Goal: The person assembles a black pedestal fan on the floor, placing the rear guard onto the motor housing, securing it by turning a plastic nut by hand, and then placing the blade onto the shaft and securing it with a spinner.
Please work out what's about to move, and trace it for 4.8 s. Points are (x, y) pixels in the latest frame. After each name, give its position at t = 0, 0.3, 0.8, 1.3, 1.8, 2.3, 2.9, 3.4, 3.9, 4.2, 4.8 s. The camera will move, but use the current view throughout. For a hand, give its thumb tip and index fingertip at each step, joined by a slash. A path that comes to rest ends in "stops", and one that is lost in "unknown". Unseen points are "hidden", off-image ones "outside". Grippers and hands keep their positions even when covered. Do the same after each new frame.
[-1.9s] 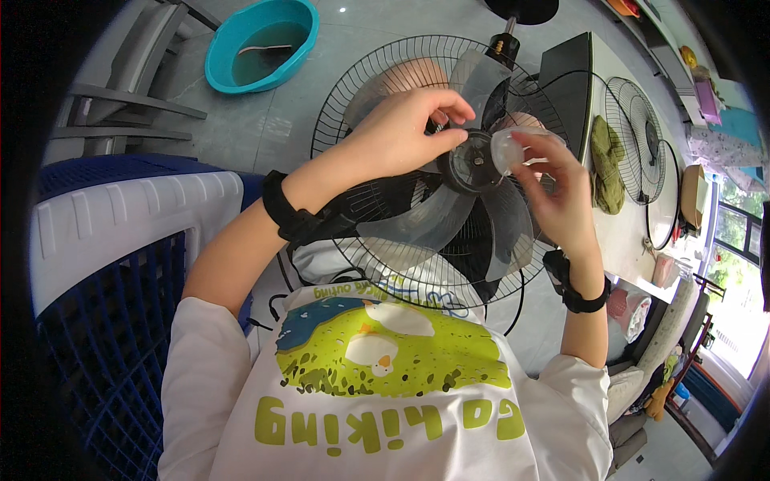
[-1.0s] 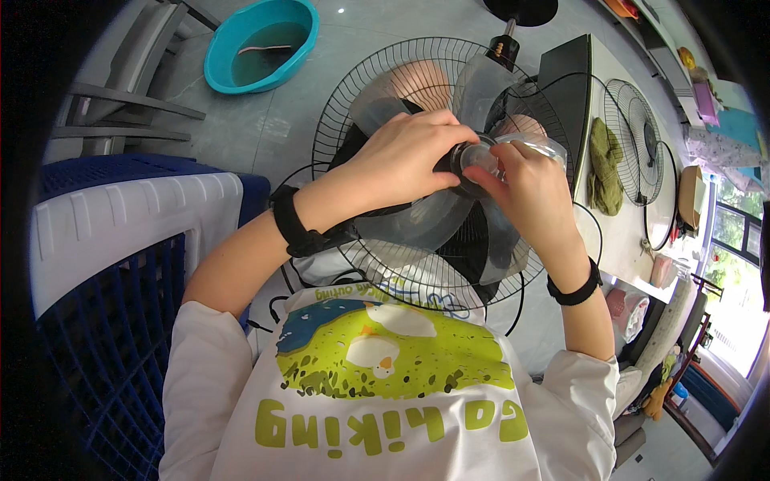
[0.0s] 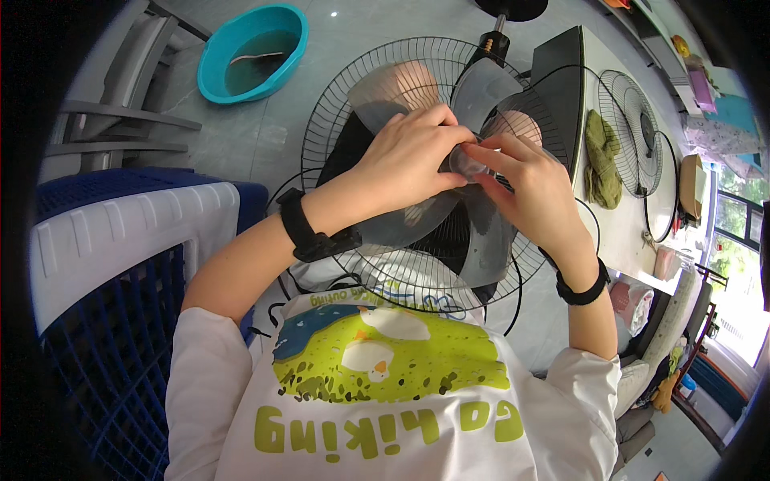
right hand: (487, 177)/(480, 156) (483, 178)/(485, 157) (470, 176)/(493, 165) (464, 165)/(497, 162) (485, 177)/(495, 158) (488, 178)/(487, 156) (497, 172)/(479, 162) (496, 175)/(471, 169) (481, 176)/(476, 147) stops

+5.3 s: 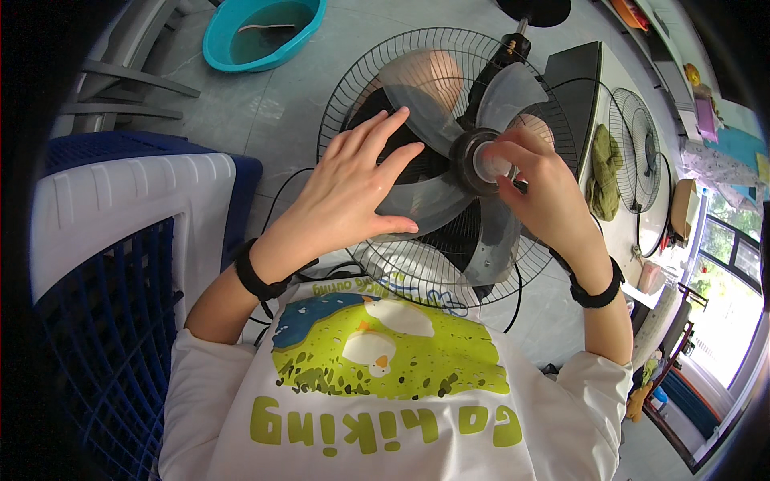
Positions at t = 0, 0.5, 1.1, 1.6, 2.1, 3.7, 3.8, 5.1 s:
translucent plastic spinner cap: (491, 161) (492, 161) (492, 161) (490, 159) (492, 159) (508, 163) stops
black wire front guard with logo disc: (634, 149) (634, 149) (634, 149) (634, 149) (634, 149) (634, 149) (634, 149) (667, 141)
right hand: (498, 177)/(497, 152) (494, 174)/(498, 145) (492, 173)/(506, 137) (494, 177)/(507, 135) (483, 165)/(511, 137) (634, 216)/(624, 218) (632, 214)/(621, 218) (673, 230)/(674, 219)

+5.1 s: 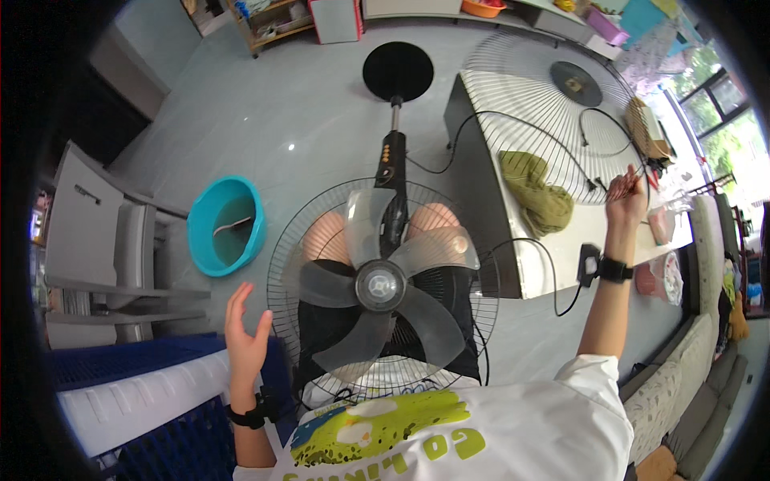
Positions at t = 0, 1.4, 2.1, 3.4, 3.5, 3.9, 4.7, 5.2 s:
black wire front guard with logo disc: (559, 108) (392, 294) (390, 292) (380, 286) (378, 288) (383, 289) stops
left hand: (265, 315)/(249, 289) (282, 302)/(273, 284) (284, 303)/(272, 285) (267, 298)/(262, 275) (267, 301)/(261, 278) (275, 300)/(265, 275) stops
right hand: (633, 176)/(625, 165) (502, 277)/(512, 269) (498, 275)/(505, 267) (489, 279)/(502, 269) (487, 278)/(500, 269) (489, 278)/(504, 267) (494, 280)/(503, 265) (496, 279)/(505, 265)

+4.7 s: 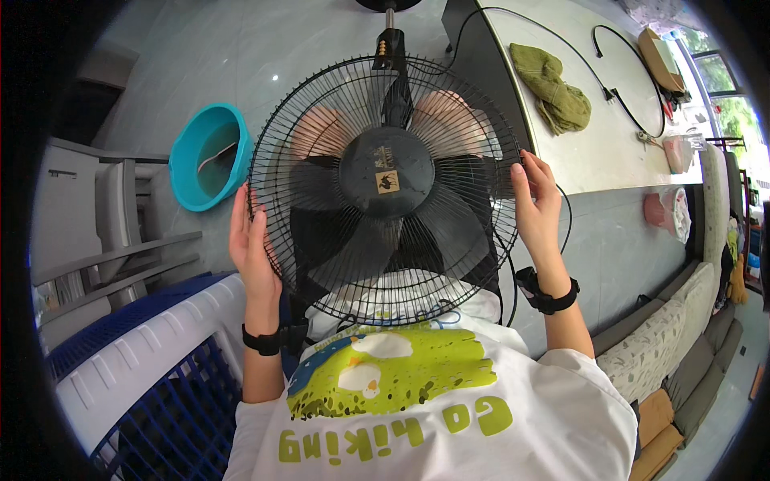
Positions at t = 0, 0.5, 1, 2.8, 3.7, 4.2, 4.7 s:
black wire front guard with logo disc: (386, 180) (390, 180) (394, 177) (383, 175) (392, 157) (392, 166) (392, 166)
thin black guard rim ring: (650, 72) (650, 72) (650, 72) (656, 75) (637, 49) hidden hidden
left hand: (254, 210)/(241, 187) (256, 210)/(244, 186) (262, 210)/(247, 190) (253, 220)/(239, 195) (259, 210)/(244, 189) (241, 201)/(232, 178) (197, 138)/(177, 116)
right hand: (516, 167)/(523, 154) (518, 167)/(525, 155) (521, 167)/(526, 153) (615, 113)/(625, 106) (649, 94)/(650, 94) unknown

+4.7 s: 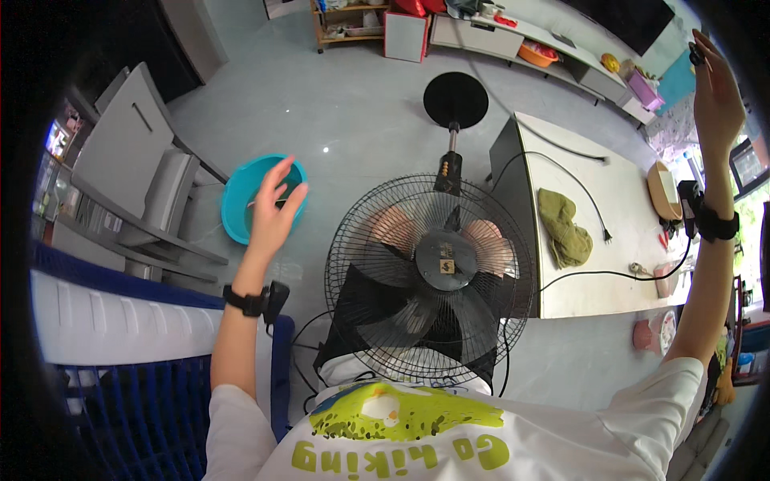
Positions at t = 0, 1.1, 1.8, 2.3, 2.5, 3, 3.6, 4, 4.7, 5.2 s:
thin black guard rim ring: hidden outside (488, 64) (453, 153) (444, 155) (439, 166) (431, 172) (427, 176) stops
left hand: (306, 187)/(292, 158) (409, 47)/(399, 46) (297, 93)/(307, 85) (356, 171)/(358, 180) (357, 179)/(358, 189) (362, 190)/(361, 203) (359, 195)/(353, 209) (361, 191)/(357, 204) stops

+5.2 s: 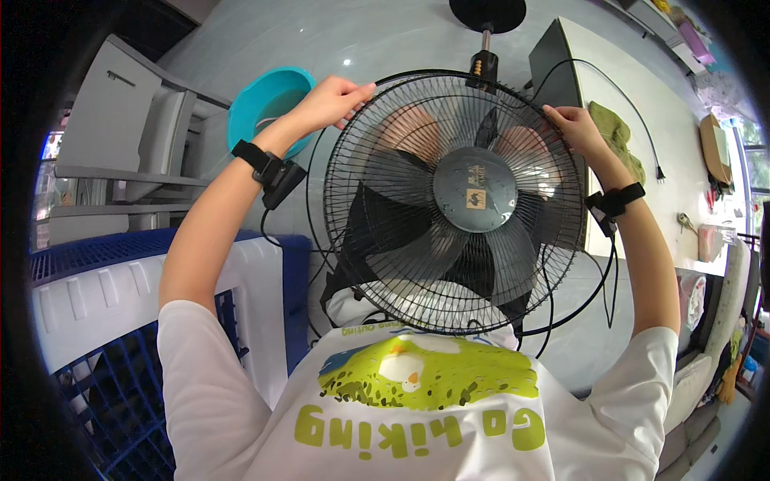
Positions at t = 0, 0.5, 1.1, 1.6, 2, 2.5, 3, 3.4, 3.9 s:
thin black guard rim ring: (455, 71) (459, 72) (455, 73) (447, 74) (452, 75) (469, 78) (480, 81) (486, 87) (487, 96)
left hand: (376, 87)/(368, 105) (374, 88)/(372, 98) (373, 91)/(373, 97) (373, 93)/(376, 99) (361, 103)/(372, 99) (335, 133)/(344, 122) (319, 182)/(325, 170) (316, 211)/(321, 197) (321, 232)/(327, 219)
right hand: (544, 107)/(545, 120) (546, 108)/(545, 118) (545, 111)/(541, 112) (549, 113)/(543, 112) (555, 123)/(545, 117) (580, 166)/(575, 164) (587, 222)/(585, 211) (582, 251)/(586, 236) (582, 261)/(583, 247)

